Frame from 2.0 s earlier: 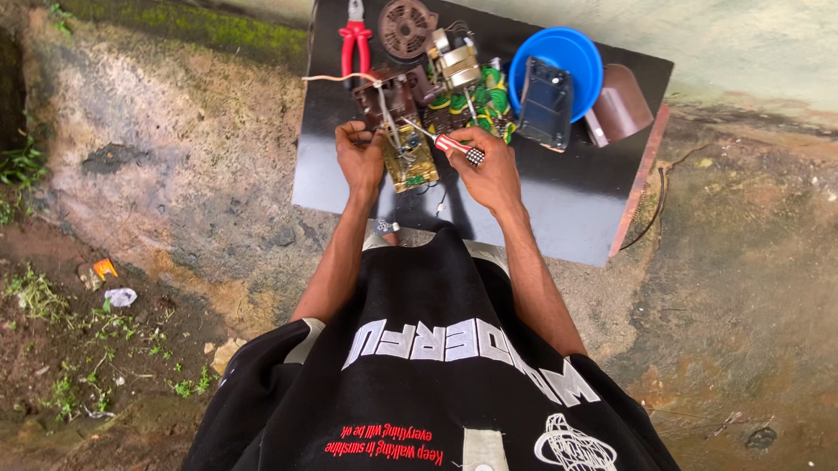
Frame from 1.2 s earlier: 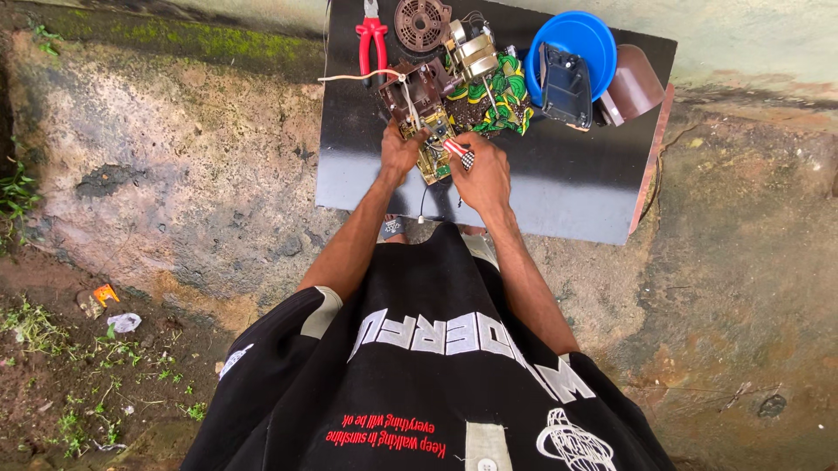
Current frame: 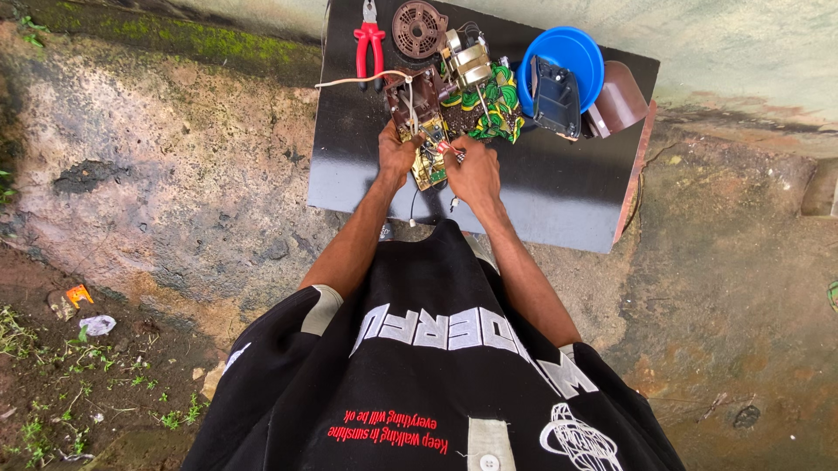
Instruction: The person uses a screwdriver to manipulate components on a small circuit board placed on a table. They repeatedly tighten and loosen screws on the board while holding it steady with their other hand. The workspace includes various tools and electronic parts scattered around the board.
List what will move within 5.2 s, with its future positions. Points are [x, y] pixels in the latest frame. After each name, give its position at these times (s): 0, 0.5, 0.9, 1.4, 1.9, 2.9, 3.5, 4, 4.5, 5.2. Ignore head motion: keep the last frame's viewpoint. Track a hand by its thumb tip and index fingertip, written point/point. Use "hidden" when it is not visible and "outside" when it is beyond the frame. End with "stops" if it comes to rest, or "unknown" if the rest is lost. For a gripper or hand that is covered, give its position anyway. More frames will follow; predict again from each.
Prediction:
screwdriver with stars-and-stripes handle: [445, 148] [446, 142] [441, 144] [436, 134] [440, 134] stops
right hand: [447, 148]/[451, 146] [445, 144]/[455, 142] [443, 151]/[445, 138] [453, 144]/[441, 133] [439, 134]/[451, 136] [435, 146]/[453, 122] [433, 152]/[456, 120] [447, 149]/[448, 122] [449, 137]/[459, 129] [445, 146]/[446, 122]

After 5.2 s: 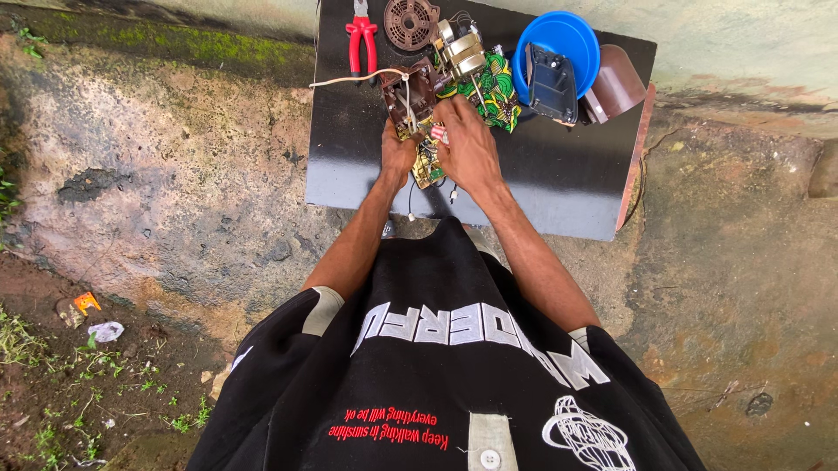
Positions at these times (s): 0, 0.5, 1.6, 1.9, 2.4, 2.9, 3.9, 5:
screwdriver with stars-and-stripes handle: [439, 133] [435, 134] [440, 134] [437, 133] [438, 142] [444, 136] [447, 149] [472, 139]
left hand: [423, 134]/[409, 114] [420, 132]/[387, 117] [415, 134]/[383, 119] [414, 133]/[381, 119] [416, 128]/[390, 114] [419, 130]/[398, 114] [412, 155]/[408, 149] [409, 146]/[388, 120]
right hand: [442, 142]/[442, 117] [437, 135]/[437, 115] [438, 140]/[451, 125] [439, 137]/[455, 128] [451, 154]/[444, 133] [452, 149]/[454, 125] [438, 156]/[439, 151] [461, 143]/[463, 140]

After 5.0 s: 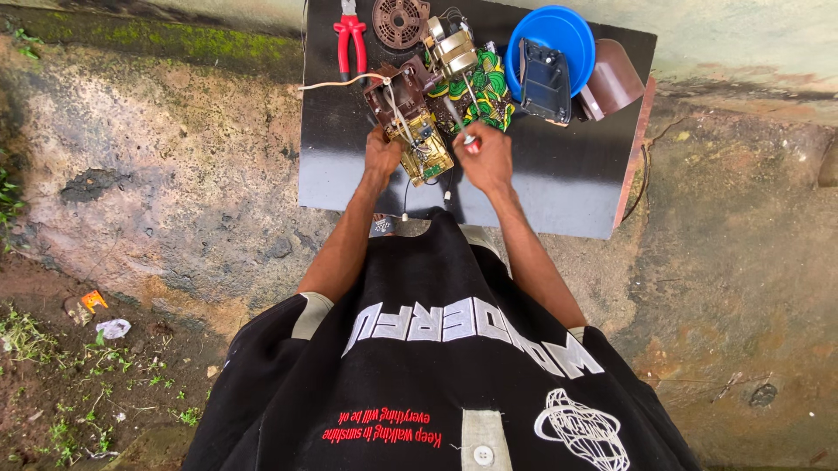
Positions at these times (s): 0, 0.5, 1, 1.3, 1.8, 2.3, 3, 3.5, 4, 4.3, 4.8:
screwdriver with stars-and-stripes handle: [467, 139] [534, 93] [453, 125] [449, 127] [444, 130] [435, 129] [438, 119] [443, 124] [445, 122] stops
left hand: [405, 145]/[384, 119] [421, 127]/[398, 112] [417, 122]/[402, 110] stops
right hand: [456, 142]/[458, 140] [512, 103]/[532, 81] [455, 130]/[456, 117] [450, 133]/[451, 122] [455, 129]/[454, 133] [442, 133]/[436, 121] [454, 139]/[440, 132] [446, 132]/[446, 118] [447, 129]/[450, 117] [445, 114]/[462, 111] [447, 116]/[456, 119]

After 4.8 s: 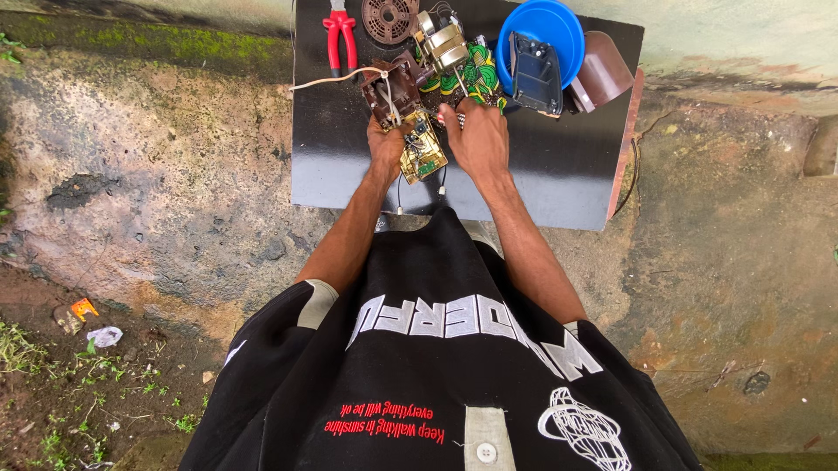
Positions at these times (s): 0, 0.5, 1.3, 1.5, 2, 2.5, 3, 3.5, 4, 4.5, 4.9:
screwdriver with stars-and-stripes handle: [448, 118] [444, 119] [444, 122] [445, 120] [446, 122] [445, 121] [451, 128] [447, 125] [454, 131] [456, 132] [465, 129]
right hand: [445, 113]/[454, 115] [451, 129]/[451, 106] [452, 116]/[458, 113] [434, 117]/[454, 103] [448, 133]/[453, 111] [451, 112]/[462, 109] [451, 135]/[459, 116] [453, 117]/[462, 123] [458, 141]/[457, 122] [464, 145]/[459, 120] [472, 145]/[469, 124]

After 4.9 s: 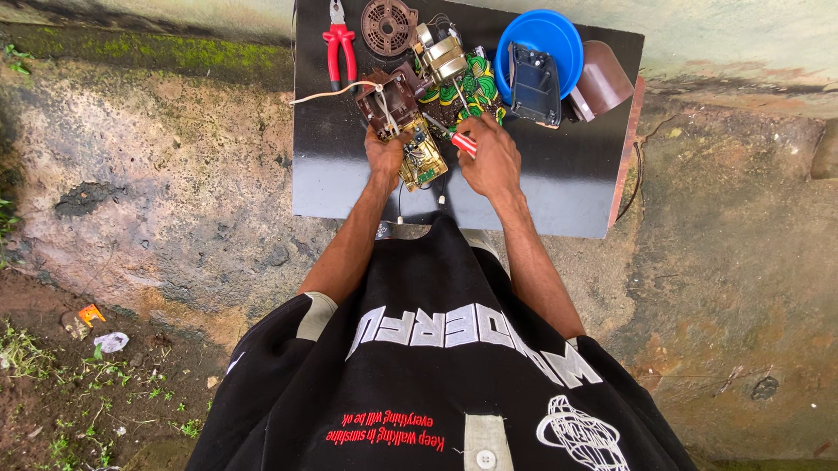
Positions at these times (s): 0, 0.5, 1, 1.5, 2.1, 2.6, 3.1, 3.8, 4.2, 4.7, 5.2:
screwdriver with stars-and-stripes handle: [458, 140] [477, 130] [501, 117] [517, 105] [479, 118] [435, 137] [441, 139] [440, 142] [442, 142] [448, 138] [450, 138]
small yellow circuit board: [420, 154] [417, 150] [392, 126] [392, 126] [392, 126] [403, 150] [407, 147] [405, 153] [406, 155] [414, 153] [417, 151]
brown plastic housing with white cord: [386, 105] [380, 105] [357, 87] [357, 87] [357, 87] [380, 102] stops
left hand: [410, 135]/[390, 117] [395, 139]/[378, 147] [461, 67]/[466, 76] [487, 51]/[483, 53] [418, 109]/[418, 107] [380, 141]/[364, 131] [381, 130]/[376, 122] [382, 129]/[377, 119] [373, 125]/[377, 124] [376, 128]/[377, 129] [378, 130]/[377, 123]
right hand: [465, 156]/[461, 136] [476, 142]/[482, 120] [499, 135]/[506, 109] [524, 108]/[518, 107] [475, 126]/[474, 116] [408, 150]/[426, 129] [426, 138]/[427, 132] [425, 144]/[425, 144] [427, 145]/[429, 142] [437, 139]/[440, 129] [439, 138]/[442, 132]

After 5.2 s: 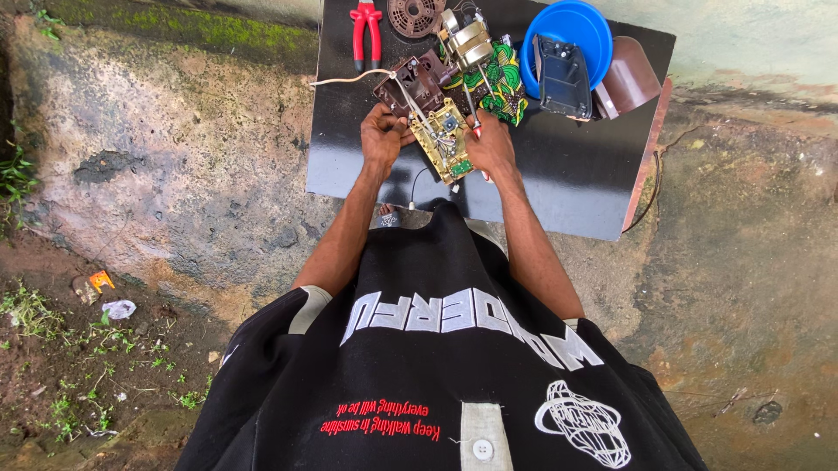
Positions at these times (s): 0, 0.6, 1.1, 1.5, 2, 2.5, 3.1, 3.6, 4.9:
screwdriver with stars-and-stripes handle: [477, 131] [466, 133] [465, 142] [461, 146] [459, 148] [446, 152] [423, 101] [428, 103] [436, 113]
small yellow circuit board: [445, 141] [438, 148] [433, 154] [431, 156] [427, 156] [412, 157] [398, 156] [395, 162] [388, 150]
brown plastic housing with white cord: [411, 86] [407, 86] [404, 86] [404, 85] [400, 90] [391, 92] [382, 81] [397, 77] [393, 80]
left hand: [404, 119]/[403, 111] [404, 112]/[401, 112] [405, 112]/[402, 107] [404, 111]/[403, 104] [403, 114]/[408, 111] [396, 128]/[389, 108] [392, 130]/[390, 114] [394, 133]/[389, 135] [374, 126]/[371, 124]
right hand: [466, 131]/[470, 125] [451, 138]/[461, 124] [446, 148]/[446, 148] [444, 151]/[444, 152] [441, 151]/[441, 152] [426, 151]/[430, 152] [399, 110]/[404, 99] [411, 106]/[417, 103] [415, 121]/[418, 111]

